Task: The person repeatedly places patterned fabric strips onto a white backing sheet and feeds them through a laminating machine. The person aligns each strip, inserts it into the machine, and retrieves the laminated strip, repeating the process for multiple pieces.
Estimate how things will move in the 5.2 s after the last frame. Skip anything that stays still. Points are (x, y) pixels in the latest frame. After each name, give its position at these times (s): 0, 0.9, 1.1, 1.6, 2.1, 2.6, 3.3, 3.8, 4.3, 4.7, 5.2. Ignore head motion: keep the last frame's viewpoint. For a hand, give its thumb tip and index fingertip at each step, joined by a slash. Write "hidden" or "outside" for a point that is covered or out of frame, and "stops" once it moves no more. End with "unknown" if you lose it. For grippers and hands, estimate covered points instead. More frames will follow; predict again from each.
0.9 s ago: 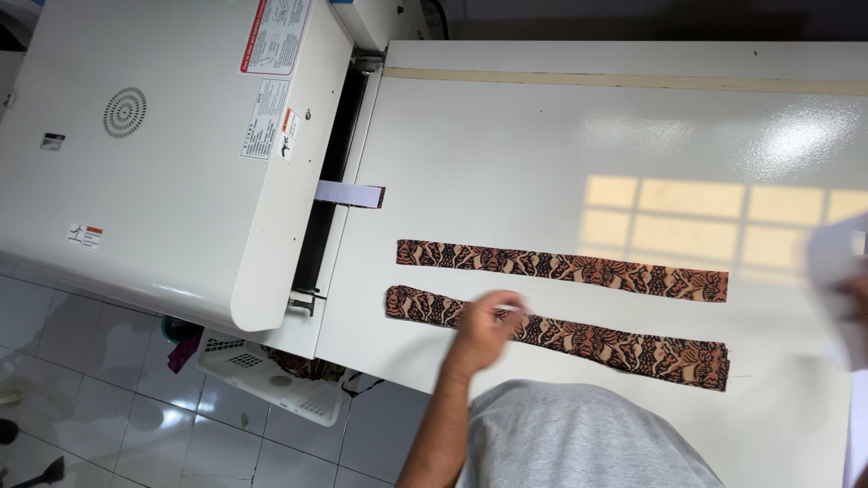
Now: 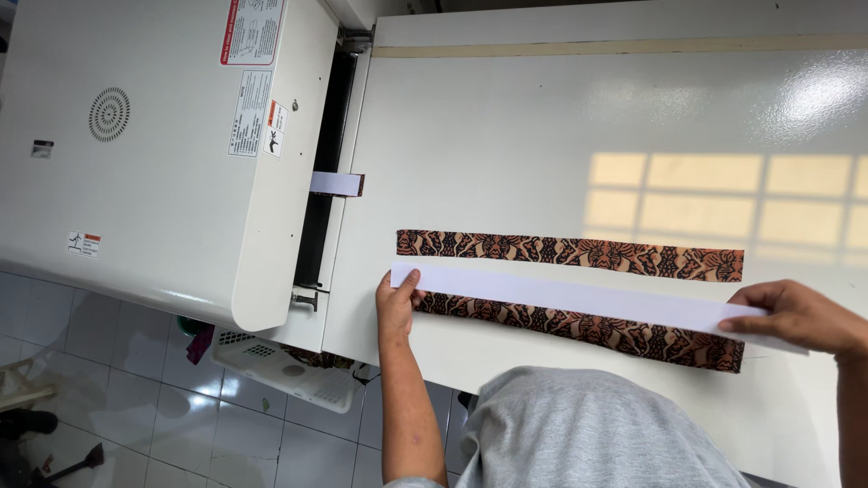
white backing strip: (590, 300) (573, 251) (573, 251) (571, 254) (567, 252) (529, 246) (452, 224) (437, 220) (425, 214) (420, 217) (404, 215)
brown patterned fabric strip: (567, 252) (567, 252) (567, 252) (567, 252) (562, 260) (529, 254) (461, 235) (446, 234) (438, 231) (432, 233) (414, 230)
left hand: (416, 269)/(415, 269) (405, 241)/(398, 244) (405, 242)/(397, 244) (437, 244)/(427, 231) (460, 241)/(437, 230) (462, 237)/(427, 226) (384, 210)/(353, 210) (370, 204)/(339, 207) (379, 234)/(389, 241) (364, 219)/(365, 223) (365, 215)/(364, 219)
right hand: (720, 322)/(727, 326) (706, 259)/(721, 258) (705, 259)/(720, 258) (707, 266)/(725, 261) (711, 263)/(731, 253) (658, 275)/(672, 268) (559, 242)/(565, 236) (537, 236)/(543, 231) (522, 224)/(529, 222) (510, 223)/(517, 223) (501, 228)/(505, 223)

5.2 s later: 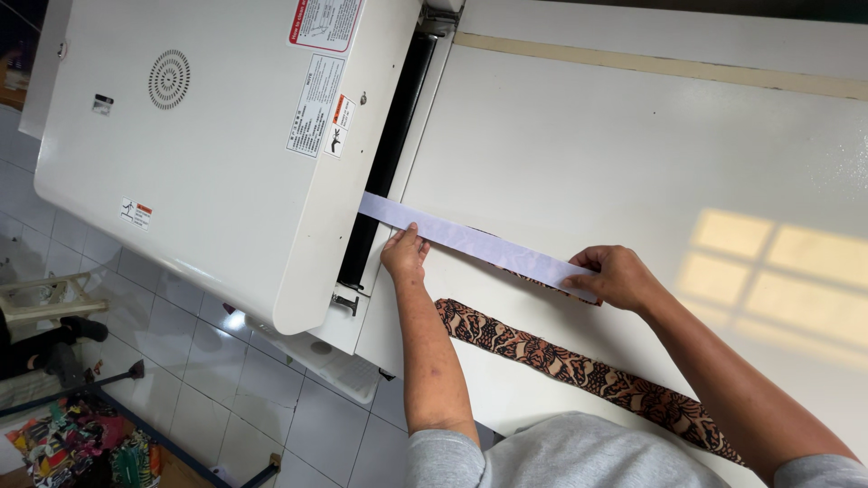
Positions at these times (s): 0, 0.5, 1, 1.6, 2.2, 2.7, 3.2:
white backing strip: (457, 237) (444, 229) (430, 221) (412, 209) (396, 199) (383, 191) (379, 189)
brown patterned fabric strip: (461, 240) (446, 234) (432, 225) (413, 213) (397, 204) (384, 196) (377, 193)
left hand: (413, 225)/(411, 227) (428, 228)/(425, 229) (438, 231)/(432, 234) (457, 234)/(452, 238) (452, 231)/(446, 234) (448, 229)/(429, 230) (480, 241)/(458, 224)
right hand: (567, 282)/(572, 273) (564, 275)/(572, 273) (555, 268)/(562, 264) (543, 257)/(550, 260) (526, 247)/(532, 253) (515, 245)/(522, 234) (509, 244)/(516, 228)

